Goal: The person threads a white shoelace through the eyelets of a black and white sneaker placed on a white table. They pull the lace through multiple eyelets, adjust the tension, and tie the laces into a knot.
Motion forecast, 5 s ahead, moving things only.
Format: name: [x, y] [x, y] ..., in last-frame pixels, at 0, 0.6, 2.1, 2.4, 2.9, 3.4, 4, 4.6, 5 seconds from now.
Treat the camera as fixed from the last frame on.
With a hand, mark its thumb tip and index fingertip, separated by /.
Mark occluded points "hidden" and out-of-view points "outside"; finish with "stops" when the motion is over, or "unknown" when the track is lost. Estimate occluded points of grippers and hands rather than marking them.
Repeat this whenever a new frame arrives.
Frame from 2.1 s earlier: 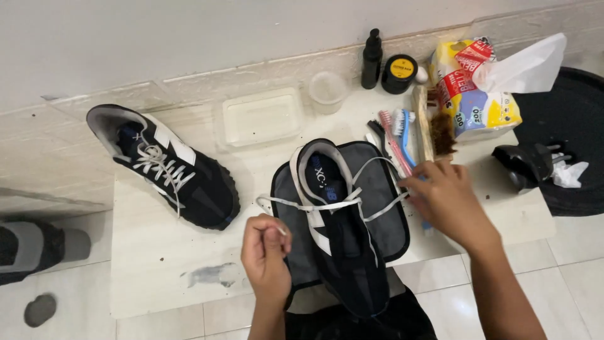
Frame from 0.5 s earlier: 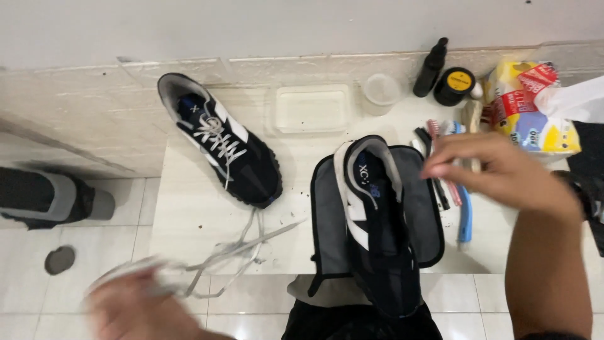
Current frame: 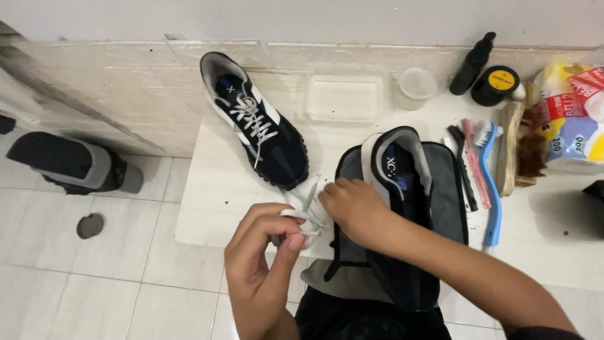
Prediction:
white shoelace: [307, 217] [282, 221] [372, 157] [373, 162] [430, 113] [335, 262] [346, 274] [313, 228] [334, 175]
left hand: [299, 232]/[304, 240] [249, 217]/[255, 222] [251, 232]/[263, 232] [251, 242]/[257, 232] [380, 248]/[378, 197] [183, 225]/[201, 235] [343, 311]/[349, 311] [372, 240]/[376, 166] [297, 225]/[301, 222]
right hand: [342, 208]/[329, 204] [331, 188]/[324, 188] unknown

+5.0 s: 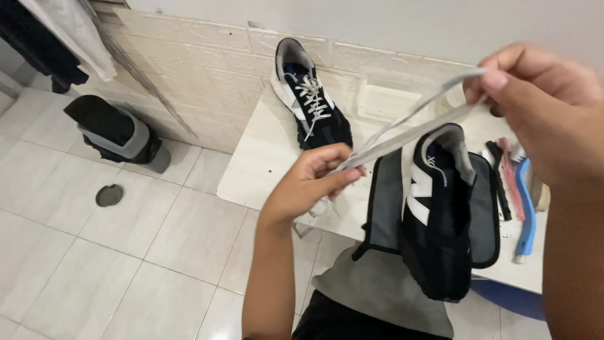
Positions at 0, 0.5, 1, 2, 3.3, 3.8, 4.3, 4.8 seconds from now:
white shoelace: [406, 130] [351, 162] [318, 182] [311, 194] [306, 197] [310, 196] [302, 189] [302, 189]
left hand: [360, 174]/[363, 174] [295, 173]/[296, 180] [285, 177]/[284, 164] [288, 172]/[291, 166] [341, 224]/[333, 218] [319, 226]/[316, 210] [315, 234]/[314, 219] [309, 247]/[309, 233]
right hand: [486, 77]/[479, 85] [417, 154]/[414, 158] [355, 176]/[361, 178] [358, 215]/[367, 214] [303, 175]/[296, 174] [297, 190]/[324, 182] [284, 155]/[305, 154] [296, 97]/[312, 86]

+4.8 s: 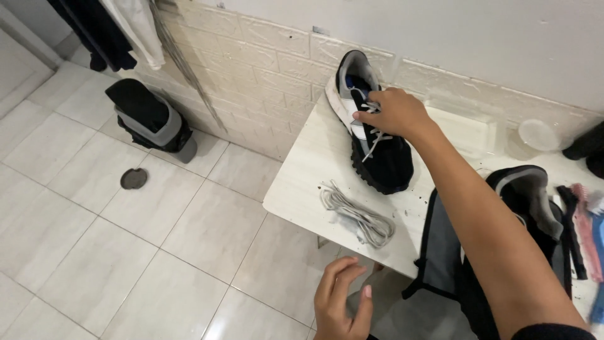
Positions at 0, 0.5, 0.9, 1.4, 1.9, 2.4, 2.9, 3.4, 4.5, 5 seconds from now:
white shoelace: [359, 217] [359, 217] [364, 221] [329, 208] [318, 200] [327, 203] stops
black and white sneaker: [372, 125] [386, 129] [447, 164] [441, 214] [468, 231] [497, 250] stops
white shoelace: [377, 134] [377, 134] [377, 134] [377, 134] [377, 134] [447, 221] [446, 216] [462, 240] [458, 240] [474, 240]
left hand: [366, 285]/[366, 269] [370, 287]/[371, 272] [335, 226]/[354, 204] [305, 205]/[315, 198] [367, 215]/[368, 182] [419, 200]/[426, 193] [429, 187]/[421, 194] [433, 212]/[426, 222] [437, 227]/[442, 211] [429, 226]/[433, 218]
right hand: [356, 115]/[371, 104] [372, 116]/[399, 120] [422, 147]/[441, 147] [413, 199]/[428, 190] [444, 222]/[436, 182] [437, 238]/[446, 241] [412, 311]/[436, 274] [414, 333]/[427, 301] [445, 247]/[446, 240] [550, 275]/[536, 286]

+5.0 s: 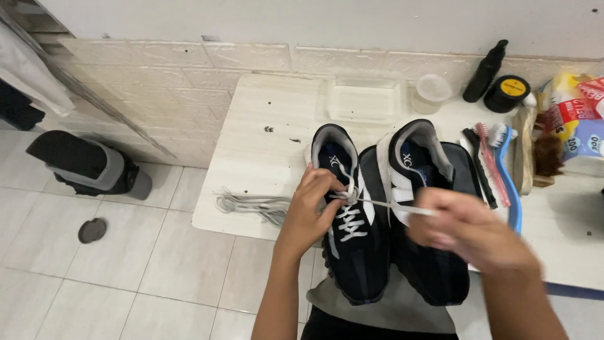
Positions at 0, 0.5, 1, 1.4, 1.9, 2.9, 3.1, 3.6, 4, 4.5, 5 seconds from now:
white shoelace: [351, 208] [352, 210] [348, 206] [347, 206] [349, 202] [348, 199] [349, 208] [354, 219] [354, 231] [348, 216] [350, 216]
left hand: [346, 201]/[346, 193] [344, 199]/[345, 190] [341, 193]/[336, 193] [334, 191]/[328, 194] [343, 199]/[330, 197] [333, 191]/[337, 178] [342, 198]/[342, 189] [303, 267]/[323, 271] [343, 215]/[352, 204] [314, 195]/[322, 199] [329, 216]/[320, 219]
right hand: [436, 218]/[430, 232] outside [358, 200]/[348, 181] [348, 202]/[348, 189] [360, 184]/[354, 169] [362, 183]/[358, 172] [356, 197]/[346, 185] [390, 229]/[391, 229] [382, 227]/[363, 211] [372, 212]/[377, 214] [382, 208]/[392, 205]

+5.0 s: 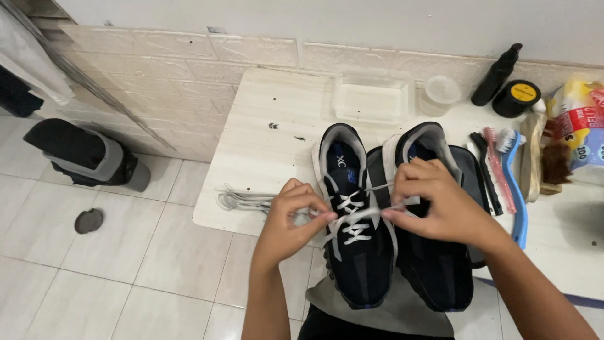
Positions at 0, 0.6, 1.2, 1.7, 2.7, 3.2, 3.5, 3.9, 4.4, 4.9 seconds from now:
left hand: [335, 217]/[325, 220] [212, 255]/[252, 274] [338, 220]/[337, 217] [348, 205]/[349, 201] [322, 182]/[337, 184] [316, 185]/[335, 180] [317, 185]/[335, 182] [316, 184]/[334, 182] [312, 189]/[330, 186] [324, 189]/[331, 172]
right hand: [388, 211]/[399, 208] [579, 173]/[502, 185] [405, 213]/[403, 202] [355, 198]/[351, 198] [361, 172]/[365, 169] [344, 197]/[345, 195] [378, 154]/[383, 150] [341, 195]/[347, 197] [397, 121]/[404, 130] [340, 197]/[342, 196]

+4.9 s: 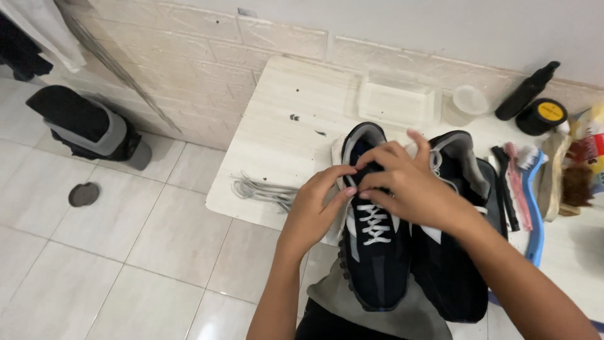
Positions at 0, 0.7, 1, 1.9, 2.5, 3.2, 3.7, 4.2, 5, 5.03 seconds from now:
white shoelace: [374, 221] [376, 215] [378, 212] [387, 213] [378, 223] [381, 216] [378, 221] [381, 214] stops
left hand: [352, 186]/[358, 170] [351, 185]/[356, 171] [389, 201]/[377, 181] [376, 198]/[374, 197] [371, 192]/[369, 193] [363, 176]/[362, 176] [383, 194]/[380, 190] [366, 186]/[368, 167] [269, 139]/[274, 149] [262, 140]/[266, 151]
right hand: [363, 197]/[364, 196] [462, 116]/[450, 121] [444, 174]/[449, 165] [427, 213]/[422, 198] [409, 178]/[380, 176] [415, 174]/[389, 180] [417, 176]/[392, 180] [409, 175]/[392, 183] [411, 180]/[400, 185] [411, 180]/[399, 186]

